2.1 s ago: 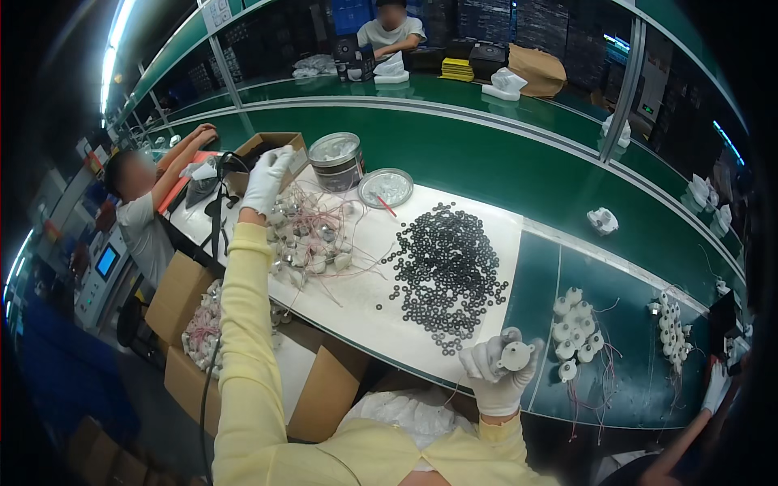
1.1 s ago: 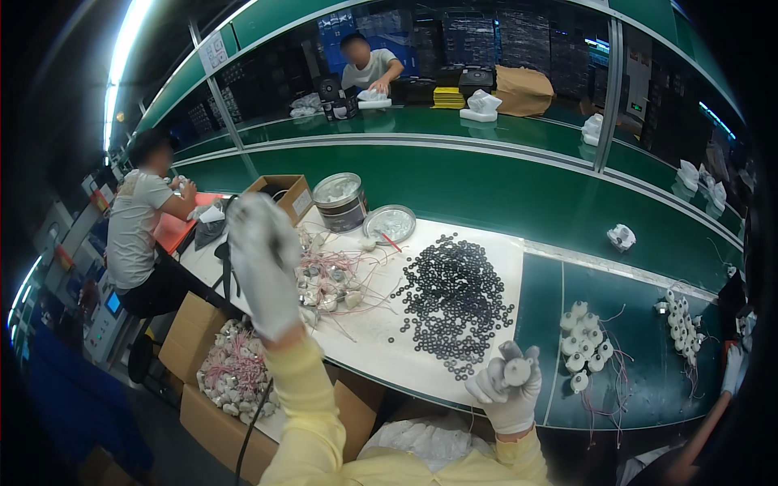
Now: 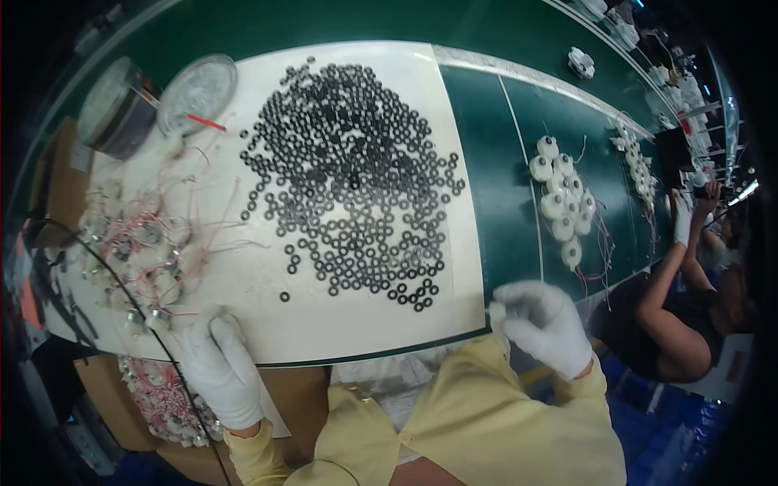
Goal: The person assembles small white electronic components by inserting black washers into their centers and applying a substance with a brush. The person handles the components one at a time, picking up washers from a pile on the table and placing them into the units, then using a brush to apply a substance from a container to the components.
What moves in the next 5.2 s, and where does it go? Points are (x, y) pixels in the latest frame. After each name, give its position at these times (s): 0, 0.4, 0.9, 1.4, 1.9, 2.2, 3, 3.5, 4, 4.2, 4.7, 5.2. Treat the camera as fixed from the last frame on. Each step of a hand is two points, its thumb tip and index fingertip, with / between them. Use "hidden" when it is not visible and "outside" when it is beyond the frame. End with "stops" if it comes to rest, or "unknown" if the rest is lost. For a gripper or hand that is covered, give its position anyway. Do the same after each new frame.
white round motor with red wires: (497, 316) (486, 277) (462, 279) (468, 280) (443, 279) (446, 275) (486, 261) (583, 270) (576, 242) (579, 244) (582, 246) (586, 247)
white round motor with red wires: (216, 318) (214, 314) (217, 316) (214, 315) (210, 313) (213, 313) (207, 313) (202, 308) (194, 306) (197, 311) (203, 327) (408, 451)
small black toothed washer: hidden hidden hidden (456, 274) hidden hidden (486, 263) (544, 253) (581, 246) hidden hidden hidden
left hand: (217, 323)/(214, 309) (216, 321)/(213, 310) (216, 320)/(217, 318) (209, 318)/(215, 317) (205, 316)/(214, 314) (206, 314)/(214, 311) (201, 312)/(206, 312) (192, 302)/(207, 308) (191, 298)/(203, 309) (200, 301)/(205, 311) (197, 326)/(202, 323) (412, 467)/(399, 404)
right hand: (501, 324)/(496, 298) (487, 288)/(487, 259) (474, 285)/(461, 256) (491, 293)/(467, 272) (445, 293)/(460, 270) (445, 295)/(455, 267) (506, 266)/(503, 227) (592, 280)/(589, 270) (588, 264)/(584, 260) (590, 272)/(592, 258) (540, 293)/(576, 238) (403, 448)/(391, 443)

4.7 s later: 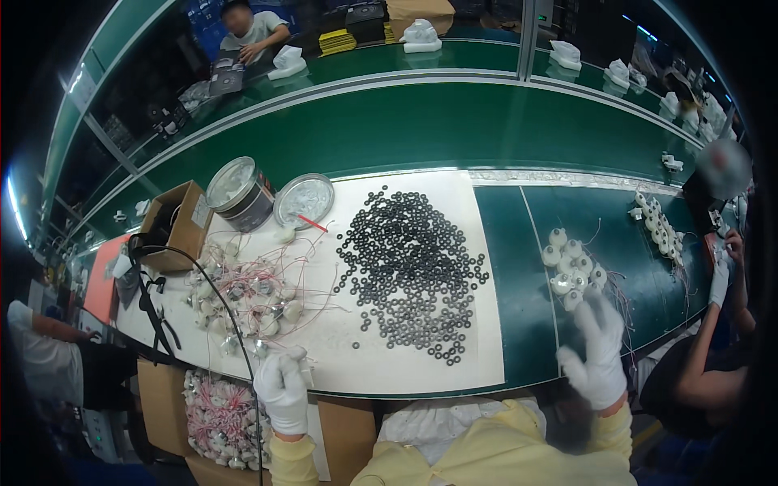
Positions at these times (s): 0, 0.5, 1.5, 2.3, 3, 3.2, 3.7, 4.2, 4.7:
white round motor with red wires: (293, 357) (419, 429) (541, 356) (541, 359) (546, 348) (551, 349) (546, 359) (544, 365) (681, 379)
white round motor with red wires: (287, 234) (287, 234) (291, 229) (133, 219) (285, 361) (297, 383) (277, 375) (301, 367) (302, 353)
left hand: (289, 354)/(292, 355) (415, 425)/(412, 369) (301, 222)/(280, 231) (122, 231)/(132, 209) (260, 386)/(298, 369) (266, 390)/(327, 369) (254, 348)/(275, 379) (274, 334)/(309, 357) (285, 337)/(297, 348)
right hand: (555, 355)/(577, 304) (419, 444)/(410, 436) (572, 311)/(501, 322) (580, 323)/(522, 344) (582, 314)/(538, 332) (577, 311)/(546, 333) (574, 318)/(538, 347) (570, 320)/(527, 355) (662, 369)/(662, 346)

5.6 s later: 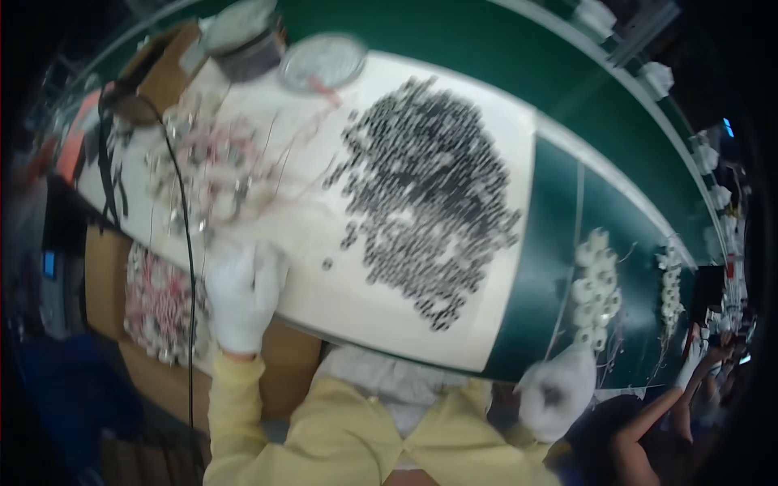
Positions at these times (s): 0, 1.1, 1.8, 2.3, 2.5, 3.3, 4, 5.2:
white round motor with red wires: (545, 392) (463, 286) (464, 272) (482, 296) (485, 297) (512, 324) (629, 375) (598, 304)
white round motor with red wires: (275, 267) (249, 282) (253, 283) (253, 283) (253, 282) (263, 266) (241, 271) (128, 272)
small black toothed washer: hidden hidden hidden (483, 307) (488, 308) (513, 314) hidden (594, 301)
left hand: (267, 257)/(267, 257) (228, 255)/(244, 255) (231, 254)/(248, 255) (231, 254)/(247, 255) (231, 256)/(244, 252) (252, 242)/(261, 258) (232, 248)/(243, 260) (103, 248)/(123, 235)
right hand: (518, 383)/(528, 377) (490, 301)/(478, 268) (499, 291)/(473, 268) (518, 313)/(493, 294) (519, 315)/(495, 300) (557, 290)/(492, 287) (656, 366)/(621, 341) (604, 296)/(607, 284)

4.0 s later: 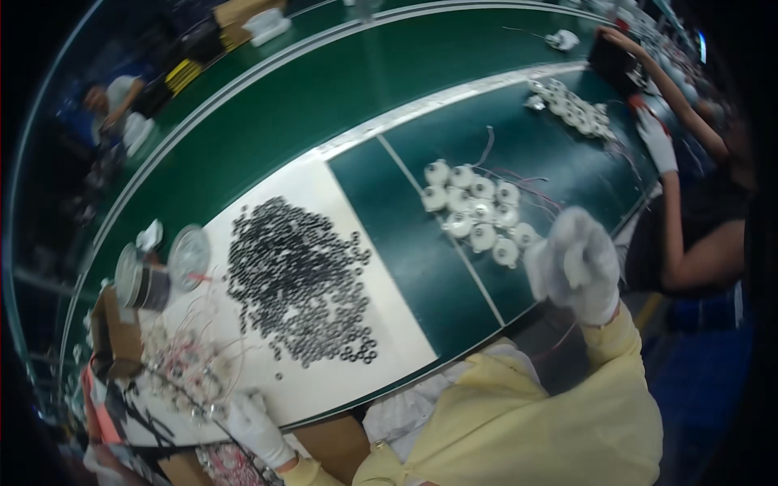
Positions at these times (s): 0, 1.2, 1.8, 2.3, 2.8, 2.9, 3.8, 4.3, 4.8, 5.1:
white round motor with red wires: (575, 264) (537, 212) (526, 222) stops
white round motor with red wires: (258, 403) (186, 444) (201, 457) (367, 418) (445, 343) (442, 306) (446, 345) (416, 326) (412, 325) (407, 328)
white round motor with red wires: hidden hidden hidden hidden hidden hidden (215, 407) (248, 423) (255, 449) (267, 456)
left hand: (241, 393)/(255, 395) (160, 436)/(168, 423) (176, 452)/(169, 431) (359, 425)/(331, 376) (232, 378)/(219, 361) (227, 386)/(210, 370) (216, 398)/(206, 400) (262, 414)/(241, 410) (241, 441)/(239, 429) (271, 463)/(253, 440)
right hand: (603, 225)/(548, 239) (538, 200)/(533, 188) (534, 179)/(541, 174) (371, 437)/(355, 439) (504, 305)/(419, 347) (482, 255)/(426, 328) (457, 309)/(438, 321) (426, 336)/(412, 319) (421, 331)/(399, 311) (419, 333)/(392, 316)

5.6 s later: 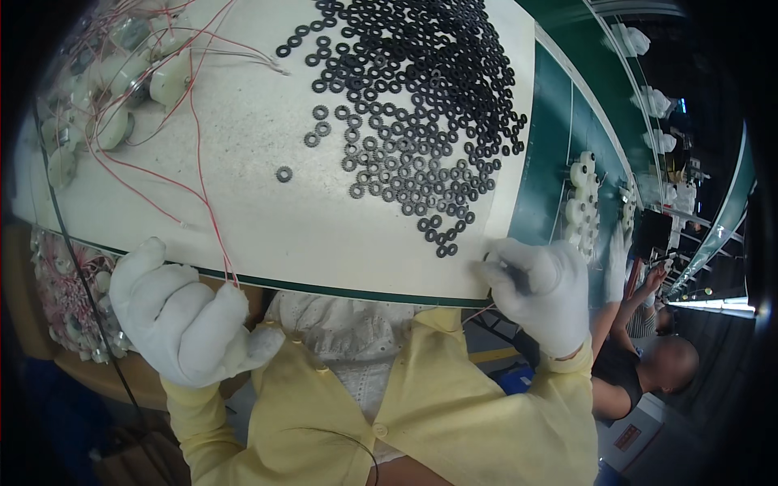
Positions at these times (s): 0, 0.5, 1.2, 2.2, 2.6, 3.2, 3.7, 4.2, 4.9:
white round motor with red wires: (496, 261) (515, 258) (572, 294) (589, 209) hidden hidden hidden hidden hidden
white round motor with red wires: (233, 328) (217, 305) (162, 305) (159, 415) outside (547, 301) (502, 261) (480, 263) (487, 227)
white round motor with red wires: (170, 77) (170, 77) (170, 77) (170, 77) (170, 77) hidden hidden (201, 95) (219, 138)
small black toothed washer: (487, 256) (522, 255) hidden hidden hidden hidden hidden hidden hidden
left hand: (265, 324)/(226, 292) (254, 295)/(218, 273) (154, 273)/(158, 255) unknown
right hand: (485, 266)/(503, 244) (526, 254)/(530, 235) (557, 300)/(576, 282) (602, 220)/(595, 205) (586, 252)/(651, 214) (650, 302)/(430, 252) (501, 273)/(498, 251) (469, 274)/(486, 234) (488, 244)/(489, 210)

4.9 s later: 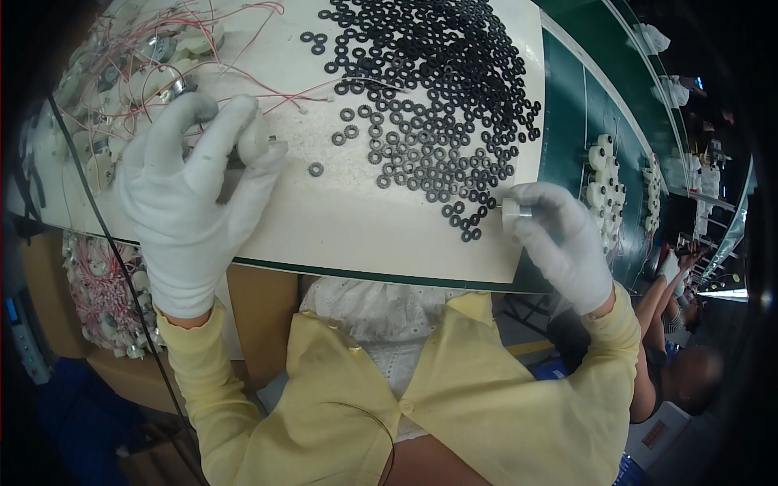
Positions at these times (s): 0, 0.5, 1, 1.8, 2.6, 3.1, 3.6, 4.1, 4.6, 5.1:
white round motor with red wires: (513, 211) (506, 211) (505, 210) (506, 225) (517, 245) (641, 247) (608, 166) hidden hidden hidden
white round motor with red wires: (255, 143) (264, 147) (259, 143) (256, 141) (247, 146) (227, 157) (243, 152) (255, 139) (248, 127) (247, 130)
small black toothed washer: hidden hidden (492, 204) (496, 221) (523, 241) (580, 191) (608, 163) hidden hidden hidden
left hand: (238, 149)/(242, 104) (250, 150)/(263, 104) (251, 141)/(258, 103) (243, 144)/(254, 103) (241, 140)/(244, 99) (230, 147)/(218, 116) (247, 147)/(239, 115) (264, 138)/(238, 119) (255, 128)/(227, 109) (256, 134)/(228, 111)
right hand: (515, 227)/(514, 194) (522, 220)/(514, 204) (513, 217)/(509, 197) (525, 236)/(516, 218) (513, 261)/(532, 234) (639, 247)/(635, 237) (622, 179)/(608, 150) (642, 133)/(634, 97) outside unknown

